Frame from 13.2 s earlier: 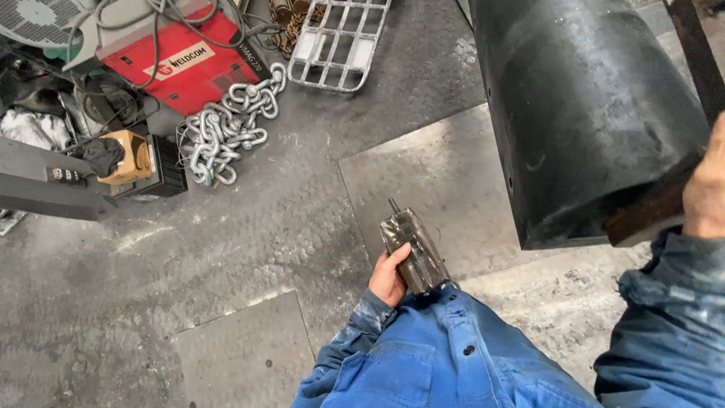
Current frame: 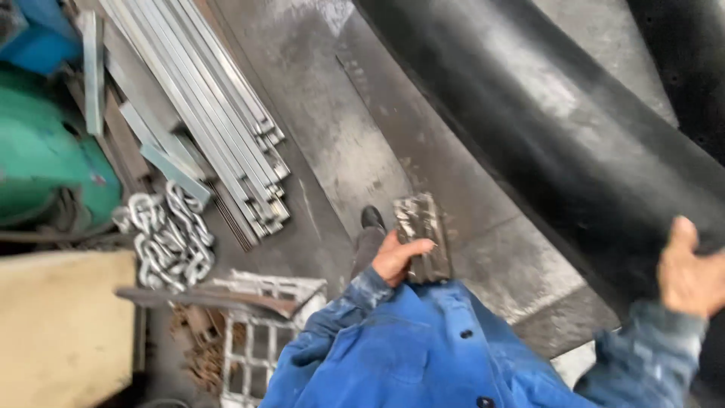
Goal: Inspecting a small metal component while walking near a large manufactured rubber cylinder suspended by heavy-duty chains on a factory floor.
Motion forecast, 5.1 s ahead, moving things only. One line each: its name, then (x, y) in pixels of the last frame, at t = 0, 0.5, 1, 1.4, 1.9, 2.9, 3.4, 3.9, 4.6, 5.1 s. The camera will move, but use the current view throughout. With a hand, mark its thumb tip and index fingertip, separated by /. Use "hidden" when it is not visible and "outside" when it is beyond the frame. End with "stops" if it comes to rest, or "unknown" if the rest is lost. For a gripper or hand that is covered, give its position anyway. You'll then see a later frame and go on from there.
plastic-wrapped remote control with antenna: (421, 238) (276, 102) outside outside outside outside outside outside outside outside
left hand: (432, 249)/(432, 228) (276, 103)/(276, 91) outside outside outside outside outside outside outside outside

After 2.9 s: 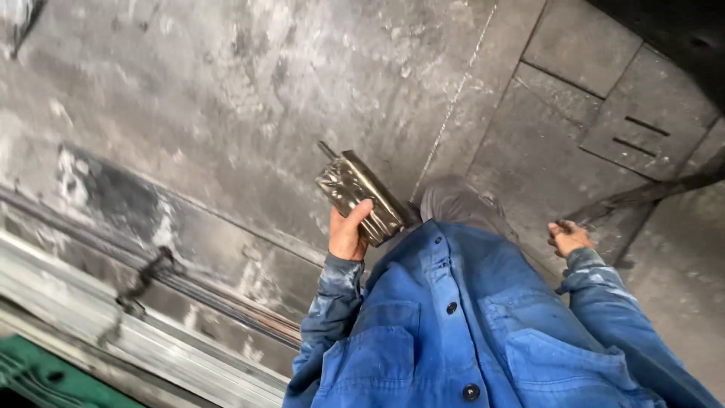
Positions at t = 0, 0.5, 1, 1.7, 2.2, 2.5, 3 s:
plastic-wrapped remote control with antenna: (362, 198) (315, 28) outside outside outside outside outside
left hand: (370, 202)/(367, 186) (316, 23)/(320, 17) outside outside outside outside outside
right hand: (548, 221)/(556, 217) (468, 90)/(479, 91) (459, 45)/(465, 53) (439, 18)/(447, 25) outside (424, 52)/(431, 54) (427, 29)/(431, 35)

